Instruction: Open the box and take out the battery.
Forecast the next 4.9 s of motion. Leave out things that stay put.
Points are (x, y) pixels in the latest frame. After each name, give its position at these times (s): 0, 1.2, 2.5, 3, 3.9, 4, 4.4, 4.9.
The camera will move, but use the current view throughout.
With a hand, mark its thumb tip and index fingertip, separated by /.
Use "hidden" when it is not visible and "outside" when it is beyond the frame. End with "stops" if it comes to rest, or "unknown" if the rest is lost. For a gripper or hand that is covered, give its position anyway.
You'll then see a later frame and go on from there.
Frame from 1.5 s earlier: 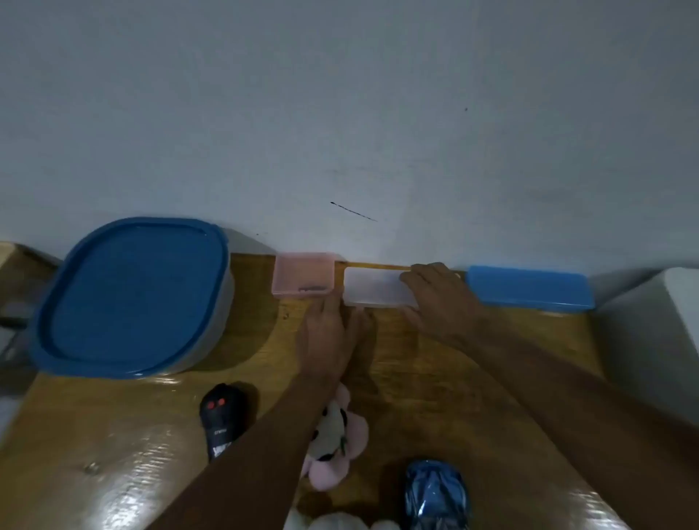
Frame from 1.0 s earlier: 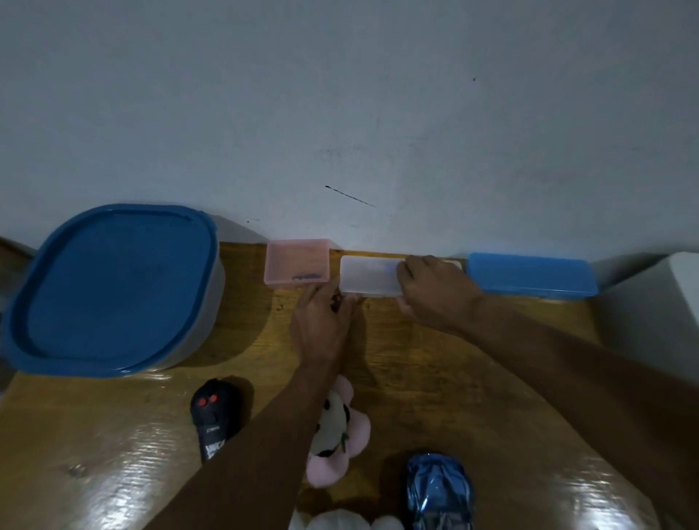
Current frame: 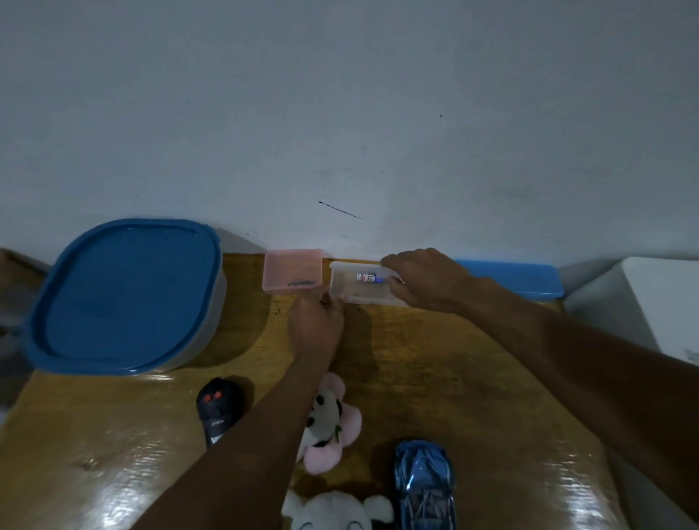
bunch of three blue and white batteries: (374, 279) (374, 279) (362, 295) (362, 294) (383, 335) (382, 338) (387, 343) (389, 346)
left hand: (338, 291)/(336, 294) (341, 297)/(340, 285) (341, 298)/(337, 285) (341, 300)/(336, 284) stops
right hand: (389, 277)/(388, 269) (398, 286)/(392, 274) (364, 298)/(357, 287) (362, 298)/(355, 284) (382, 346)/(382, 322) (378, 345)/(380, 322) (375, 357)/(371, 324) (385, 335)/(385, 306)

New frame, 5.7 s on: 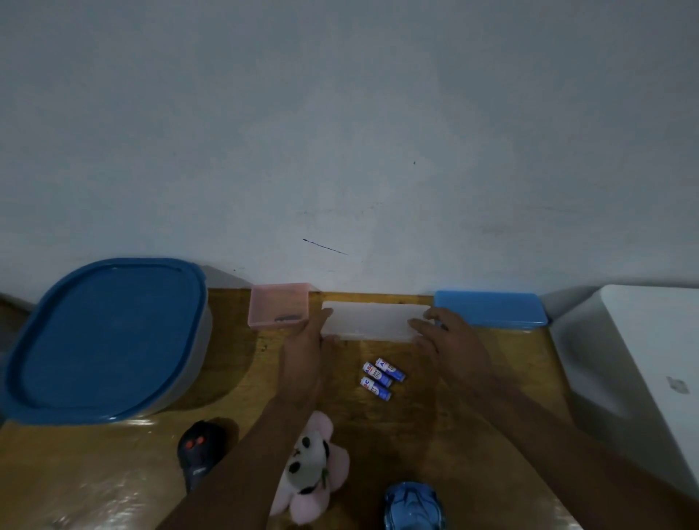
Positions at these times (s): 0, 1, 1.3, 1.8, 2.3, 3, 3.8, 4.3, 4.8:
small pink plastic box: (278, 305) (278, 305) (278, 305) (275, 311) (278, 308) (277, 316) stops
small black screwdriver: (286, 318) (286, 318) (286, 318) (286, 318) (286, 318) (286, 318) (286, 318) (270, 350) (281, 326)
left hand: (332, 334)/(330, 305) (294, 342)/(293, 326) (263, 332)/(253, 313) (256, 329)/(257, 315) (257, 330)/(262, 320) (252, 328)/(260, 337) (245, 344)/(249, 343) stops
right hand: (420, 335)/(415, 321) (381, 327)/(378, 306) (295, 324)/(290, 302) (280, 334)/(288, 318) (296, 320)/(298, 311) (280, 285)/(285, 282) (296, 314)/(282, 300) (266, 344)/(278, 349) (276, 329)/(280, 327)

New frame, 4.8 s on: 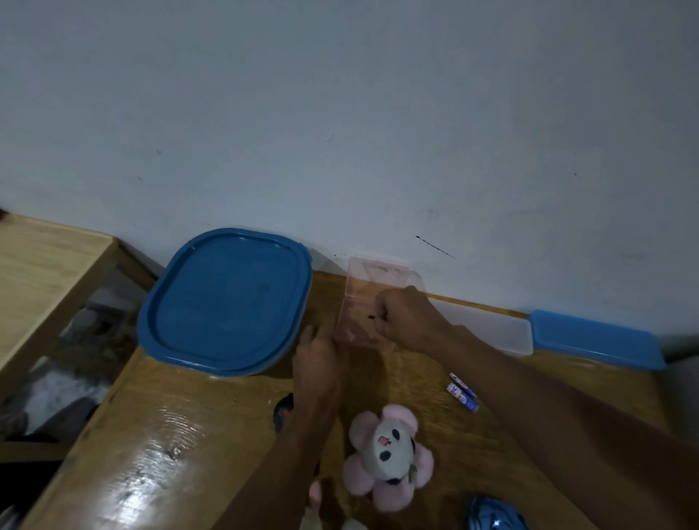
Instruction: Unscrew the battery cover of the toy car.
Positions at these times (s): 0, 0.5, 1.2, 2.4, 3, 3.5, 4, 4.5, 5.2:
small black screwdriver: (374, 317) (553, 451) outside outside outside outside outside outside outside
blue toy car: (495, 516) (495, 516) (460, 499) outside (498, 529) (552, 517) (591, 510) (611, 496) (611, 500)
left hand: (346, 331)/(343, 329) (491, 464)/(472, 417) outside/(525, 522) outside outside outside/(617, 518) outside/(690, 513) outside outside
right hand: (376, 319)/(378, 318) (519, 428)/(516, 419) outside outside outside outside outside outside outside

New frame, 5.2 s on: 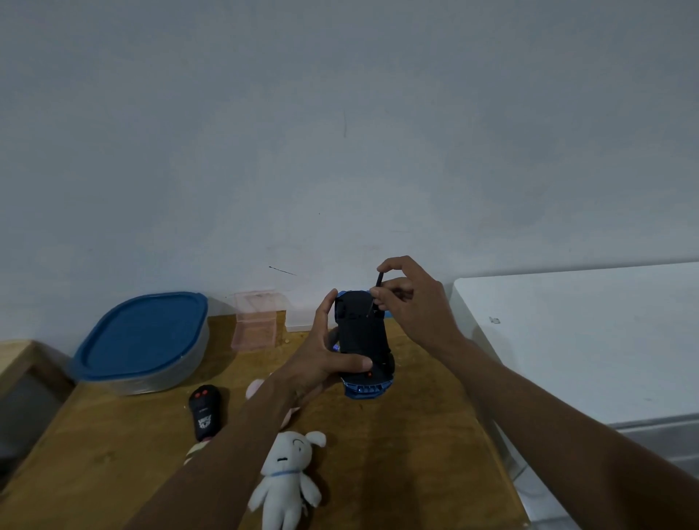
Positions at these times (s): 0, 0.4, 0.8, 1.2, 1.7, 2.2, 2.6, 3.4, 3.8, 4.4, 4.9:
small black screwdriver: (377, 290) (372, 293) (376, 293) (381, 295) (383, 298) (382, 300) (378, 299) (378, 298) (377, 300) (382, 298) (441, 382)
blue toy car: (364, 343) (362, 345) (361, 344) (363, 346) (364, 346) (364, 348) (362, 349) (361, 346) (361, 345) (363, 346) (375, 413)
black battery cover: (363, 339) (360, 341) (360, 340) (362, 340) (363, 341) (363, 343) (362, 343) (361, 341) (361, 340) (362, 341) (375, 408)
left hand: (369, 370)/(345, 293) (367, 372)/(343, 295) (368, 371)/(342, 293) (370, 372)/(344, 294) (370, 372)/(344, 293) (371, 372)/(345, 294) (369, 374)/(343, 296) (368, 371)/(342, 295) (369, 369)/(342, 293) (369, 372)/(344, 295) (385, 444)/(356, 361)
right hand: (375, 288)/(381, 272) (372, 288)/(377, 274) (373, 286)/(377, 272) (376, 287)/(380, 271) (376, 289)/(380, 274) (374, 290)/(379, 274) (375, 285)/(373, 273) (374, 281)/(371, 267) (376, 279)/(369, 266) (375, 283)/(369, 262) (435, 366)/(436, 353)

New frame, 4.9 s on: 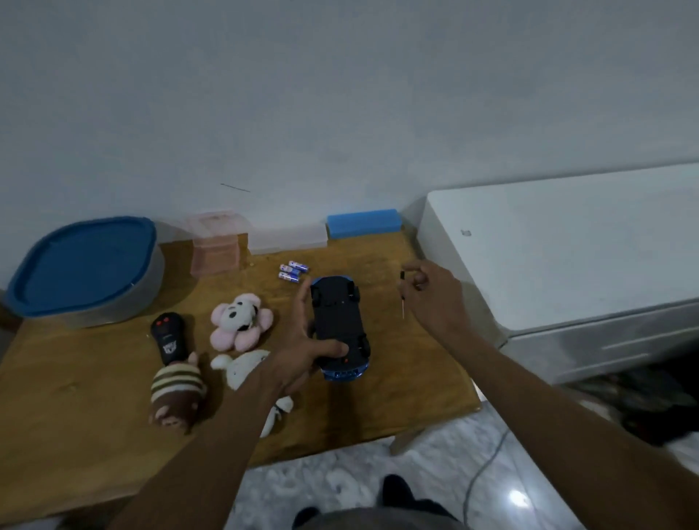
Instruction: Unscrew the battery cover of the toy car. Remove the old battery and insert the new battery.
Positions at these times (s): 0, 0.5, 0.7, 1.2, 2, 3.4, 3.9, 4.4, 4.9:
small black screwdriver: (403, 293) (427, 360) (427, 359) (429, 367) (423, 372) stops
blue toy car: (339, 327) (359, 362) (366, 361) (361, 353) (346, 312) (319, 325) (345, 335) (338, 336) (337, 326)
black battery cover: (339, 322) (361, 356) (367, 355) (363, 348) (346, 300) (382, 321) (394, 372) stops
blue and white battery: hidden hidden hidden hidden hidden (316, 311) (343, 323) (336, 324) (334, 314)
blue and white battery: hidden hidden hidden hidden hidden (318, 321) (344, 332) (338, 332) (335, 323)
left hand: (349, 354)/(319, 278) (367, 392)/(340, 318) (370, 390)/(346, 319) (370, 388)/(339, 309) (352, 343)/(325, 264) (326, 357)/(294, 284) (351, 368)/(322, 293) (345, 370)/(316, 294) (341, 362)/(313, 286)
right hand: (401, 278)/(403, 265) (422, 352)/(420, 348) (420, 351)/(422, 349) (416, 330)/(419, 325) (338, 288)/(335, 278) (393, 310)/(374, 301) (406, 365)/(381, 353) (395, 360)/(384, 344) (391, 312)/(383, 312)

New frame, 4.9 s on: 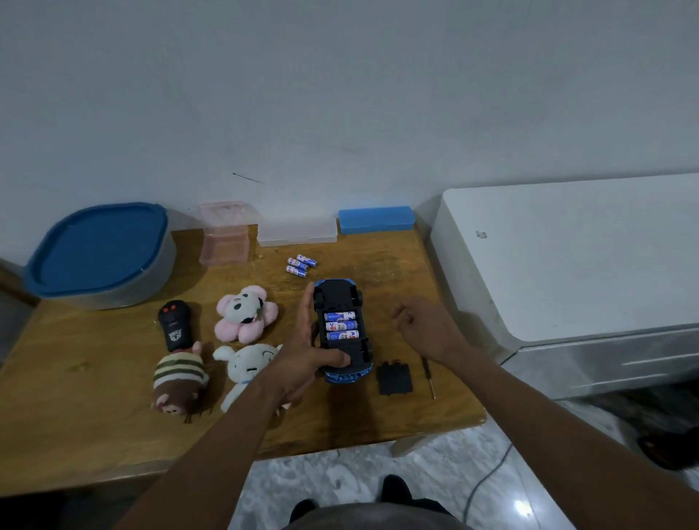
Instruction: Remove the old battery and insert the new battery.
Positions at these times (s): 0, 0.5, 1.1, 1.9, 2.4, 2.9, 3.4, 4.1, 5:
blue toy car: (342, 329) (336, 301) (332, 306) (333, 314) (333, 319) (336, 347) (343, 360) (343, 339) (325, 309)
blue and white battery: (340, 316) (334, 288) (330, 293) (327, 293) (366, 287) (360, 322) (365, 310) (371, 294) (373, 305)
blue and white battery: (341, 326) (337, 298) (332, 303) (332, 309) (333, 315) (338, 339) (346, 351) (356, 310) (371, 333)
left hand: (344, 365)/(321, 286) (349, 335)/(309, 254) (343, 338)/(308, 258) (336, 346)/(308, 268) (336, 352)/(313, 272) (332, 377)/(335, 295) (336, 385)/(347, 302) (337, 374)/(340, 289) (344, 339)/(293, 267)
right hand: (398, 318)/(390, 317) (353, 278)/(350, 283) (347, 289)/(348, 293) (337, 284)/(336, 280) (343, 287)/(342, 294) (340, 324)/(321, 325) (329, 334)/(326, 341) (354, 302)/(346, 302) (350, 301)/(347, 306)

